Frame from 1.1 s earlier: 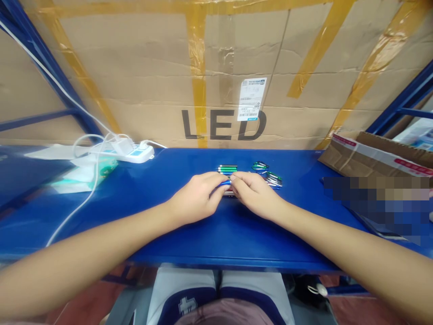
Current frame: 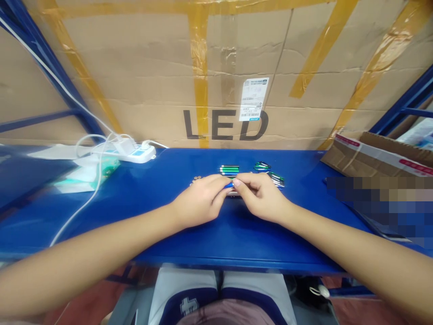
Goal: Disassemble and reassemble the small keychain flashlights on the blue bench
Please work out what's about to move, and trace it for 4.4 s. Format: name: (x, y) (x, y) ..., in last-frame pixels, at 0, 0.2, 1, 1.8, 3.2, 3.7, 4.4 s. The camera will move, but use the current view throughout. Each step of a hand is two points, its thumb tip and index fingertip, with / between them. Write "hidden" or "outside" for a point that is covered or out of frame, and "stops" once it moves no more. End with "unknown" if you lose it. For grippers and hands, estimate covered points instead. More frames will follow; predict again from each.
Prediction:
blue keychain flashlight: (228, 186) (228, 185) (219, 172) (219, 172) (219, 182) (219, 184) (225, 179)
small blue carabiner clip: hidden hidden hidden (275, 185) (232, 183) (232, 186) (233, 177)
left hand: (229, 188)/(234, 188) (227, 189)/(232, 187) (225, 171)/(227, 173) (225, 172)/(223, 179) (228, 183)/(230, 182) (224, 184)/(232, 183) (228, 177)/(225, 191)
right hand: (231, 181)/(244, 196) (229, 179)/(241, 194) (278, 184)/(273, 183) (280, 185)/(276, 186) (235, 186)/(237, 188) (235, 192)/(235, 199) (232, 175)/(236, 187)

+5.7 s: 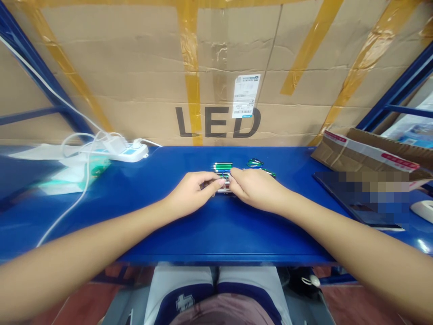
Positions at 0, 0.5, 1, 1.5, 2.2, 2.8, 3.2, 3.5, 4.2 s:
blue keychain flashlight: (221, 181) (217, 183) (214, 176) (214, 176) (213, 175) (203, 165) (176, 159) (176, 159) (170, 161)
small blue carabiner clip: (228, 181) (227, 181) (224, 176) (224, 175) (222, 177) (209, 169) (183, 159) (184, 158) (180, 158)
left hand: (226, 181)/(223, 189) (228, 184)/(221, 186) (224, 175)/(219, 179) (223, 177)/(225, 174) (223, 177)/(224, 177) (208, 160)/(208, 170) (183, 159)/(186, 159) (180, 160)/(186, 157) (197, 192)/(198, 187)
right hand: (227, 181)/(234, 185) (227, 183)/(233, 184) (226, 180)/(231, 186) (224, 178)/(232, 186) (228, 178)/(238, 186) (231, 163)/(239, 170) (244, 153)/(248, 157) (244, 157)/(248, 162) (233, 193)/(229, 189)

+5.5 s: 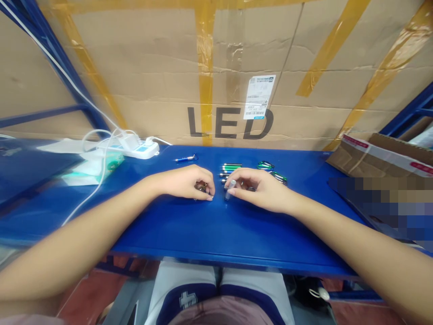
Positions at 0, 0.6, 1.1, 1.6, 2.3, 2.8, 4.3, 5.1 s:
button cell battery: (210, 197) (227, 190) (228, 189) (227, 189) hidden hidden hidden hidden
button cell battery: hidden hidden hidden hidden hidden (205, 194) (226, 177) (230, 177)
left hand: (212, 199)/(214, 199) (226, 192)/(228, 187) (225, 192)/(229, 187) (225, 193)/(226, 184) (196, 198)/(204, 195) (201, 196)/(205, 193) (220, 173)/(223, 170) (231, 179)/(231, 166)
right hand: (229, 191)/(227, 189) (225, 201)/(225, 200) (226, 199)/(225, 199) (227, 198)/(224, 195) (227, 199)/(223, 197) (227, 201)/(223, 199) (228, 199)/(225, 196) (230, 195)/(226, 192)

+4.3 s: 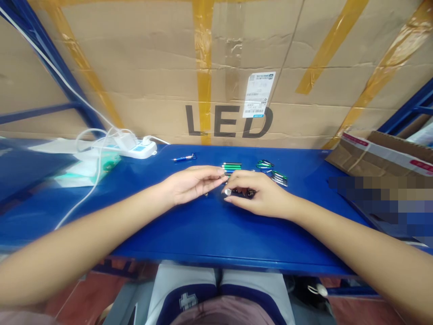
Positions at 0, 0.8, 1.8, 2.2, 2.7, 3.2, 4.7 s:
silver keychain flashlight body: (228, 193) (228, 189) (231, 183) (231, 183) (229, 183) (228, 183) (225, 190)
left hand: (220, 172)/(222, 169) (231, 179)/(231, 166) (233, 185)/(235, 176) (230, 182)/(233, 174) (222, 173)/(225, 171) (205, 195)/(210, 194) (213, 184)/(217, 183)
right hand: (228, 199)/(225, 196) (230, 195)/(226, 192) (228, 194)/(224, 188) (227, 193)/(224, 186) (228, 191)/(226, 184) (228, 191)/(225, 185) (225, 198)/(223, 193)

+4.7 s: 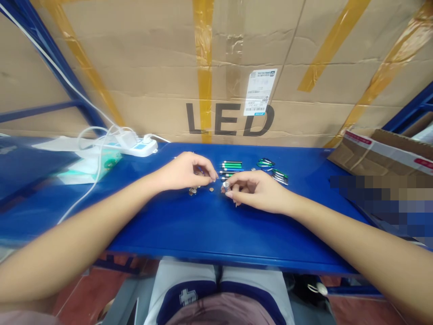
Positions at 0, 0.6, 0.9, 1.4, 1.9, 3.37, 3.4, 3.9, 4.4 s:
left hand: (213, 182)/(217, 181) (215, 181)/(218, 181) (214, 184)/(218, 182) (216, 183)/(223, 177) (215, 183)/(220, 182) (194, 195)/(198, 191) (195, 194)/(198, 190) (195, 189)/(197, 190) (187, 213)/(190, 213)

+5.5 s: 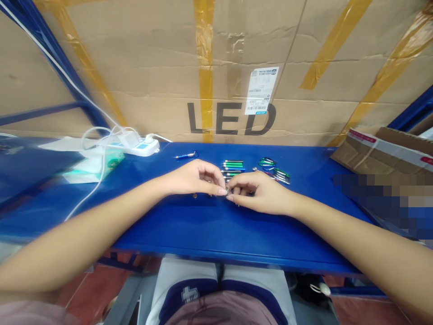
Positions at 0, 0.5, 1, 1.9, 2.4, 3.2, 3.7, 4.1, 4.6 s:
silver keychain flashlight body: (229, 191) (228, 194) (225, 194) (215, 187) (216, 185) (216, 187) (216, 185) (217, 181) (206, 164)
left hand: (226, 195)/(224, 190) (225, 196)/(224, 188) (220, 175)/(214, 183) (207, 193)/(211, 188) (213, 183)/(217, 176) (214, 183)/(217, 179) (204, 175)/(209, 175) (221, 182)/(225, 172) (212, 153)/(212, 152)
right hand: (228, 199)/(225, 196) (230, 201)/(225, 198) (230, 200)/(225, 198) (216, 194)/(215, 190) (214, 193)/(215, 190) (215, 193)/(217, 191) (215, 191)/(216, 188) (214, 186)/(214, 183) (257, 167)/(254, 166)

